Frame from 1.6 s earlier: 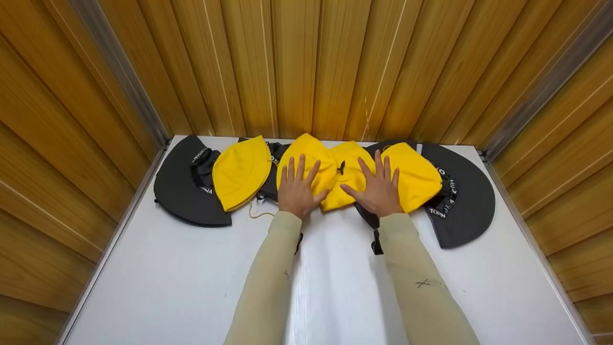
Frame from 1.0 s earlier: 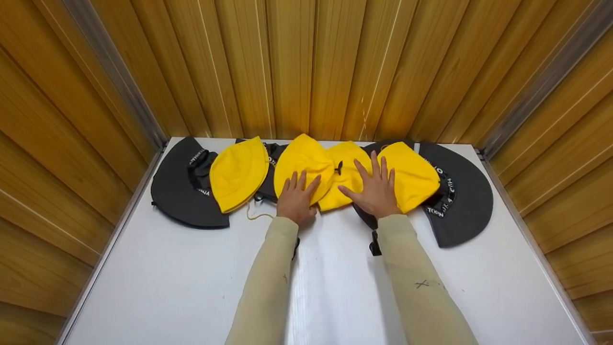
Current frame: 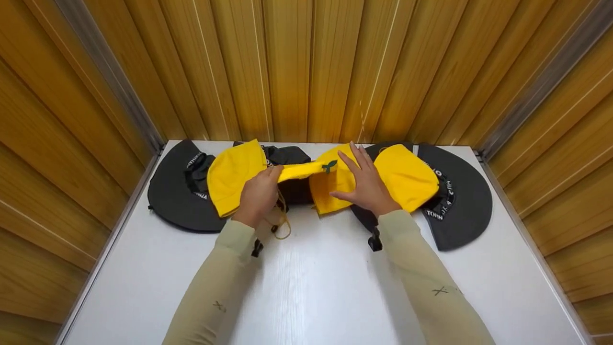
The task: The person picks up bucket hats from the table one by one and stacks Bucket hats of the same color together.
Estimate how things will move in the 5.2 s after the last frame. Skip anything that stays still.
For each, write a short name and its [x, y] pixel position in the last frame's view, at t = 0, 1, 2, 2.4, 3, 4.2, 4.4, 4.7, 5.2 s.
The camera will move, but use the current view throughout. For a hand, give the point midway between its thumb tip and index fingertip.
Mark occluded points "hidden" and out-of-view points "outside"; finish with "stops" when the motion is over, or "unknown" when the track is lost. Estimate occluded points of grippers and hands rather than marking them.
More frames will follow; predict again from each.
yellow bucket hat with green sprout: [303, 171] [310, 177] [261, 168] [249, 181] [254, 236] [263, 258] stops
left hand: [285, 178] [281, 182] [210, 171] [201, 187] [215, 230] [221, 257] [228, 254] [272, 251] [287, 260]
right hand: [339, 176] [347, 185] [324, 185] [313, 195] [312, 240] [310, 257] [310, 257] [316, 249] [367, 210]

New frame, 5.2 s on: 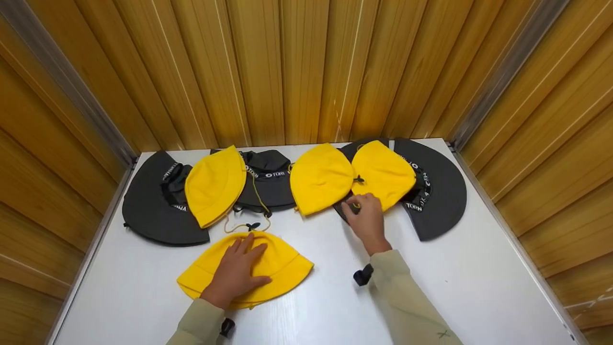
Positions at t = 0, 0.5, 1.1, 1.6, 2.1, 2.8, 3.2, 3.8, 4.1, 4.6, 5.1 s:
yellow bucket hat with green sprout: [383, 174] [383, 174] [383, 176] [385, 172] [390, 167] [380, 154] [369, 165] [360, 177] [364, 181] [363, 179] [354, 162]
right hand: [349, 208] [402, 192] [384, 197] [396, 187] [403, 175] [398, 161] [392, 166] [386, 176] [392, 185] [404, 183] [420, 164]

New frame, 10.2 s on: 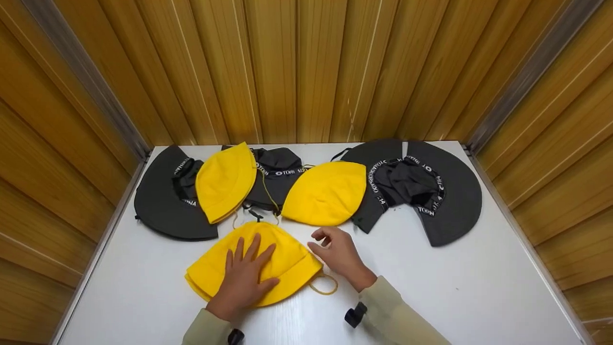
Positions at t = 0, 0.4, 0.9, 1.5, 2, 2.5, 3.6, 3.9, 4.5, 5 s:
yellow bucket hat with green sprout: [326, 194] [326, 194] [326, 194] [326, 194] [325, 192] [320, 191] [333, 190] [337, 187] [336, 187] [329, 194]
right hand: [316, 244] [332, 217] [357, 191] [362, 192] [357, 182] [350, 183] [367, 184] [372, 182] [373, 183] [366, 192]

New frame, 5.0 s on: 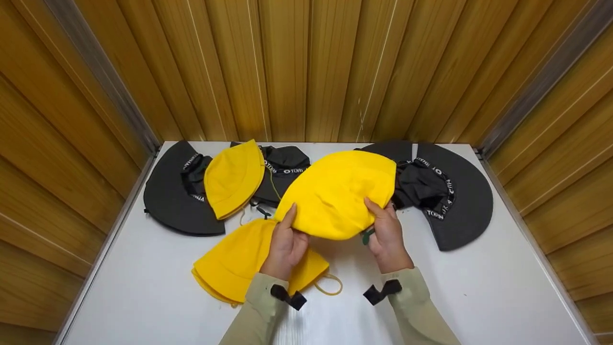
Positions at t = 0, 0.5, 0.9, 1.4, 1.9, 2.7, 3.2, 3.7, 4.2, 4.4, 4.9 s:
yellow bucket hat with green sprout: [338, 195] [332, 193] [335, 191] [344, 208] [343, 201] [340, 195] [319, 188] [288, 192] [267, 225] [265, 237] [261, 257]
left hand: [302, 202] [303, 193] [324, 198] [327, 224] [307, 208] [295, 201] [272, 189] [238, 187] [220, 219] [220, 231] [217, 251]
right hand: [375, 194] [373, 200] [379, 200] [374, 202] [379, 197] [372, 198] [386, 181] [359, 194] [333, 225] [328, 236] [323, 250]

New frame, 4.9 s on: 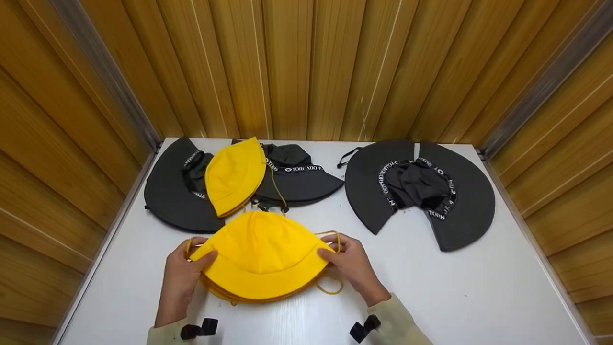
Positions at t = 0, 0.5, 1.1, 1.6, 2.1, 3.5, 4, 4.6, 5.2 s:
yellow bucket hat with green sprout: [235, 176] [235, 176] [235, 176] [235, 176] [235, 176] [240, 174] [240, 171] [240, 164] [268, 144]
left hand: [217, 248] [216, 252] [216, 253] [219, 246] [234, 227] [221, 192] [228, 187] [228, 178] [251, 162]
right hand: [324, 249] [325, 252] [327, 239] [286, 263] unknown

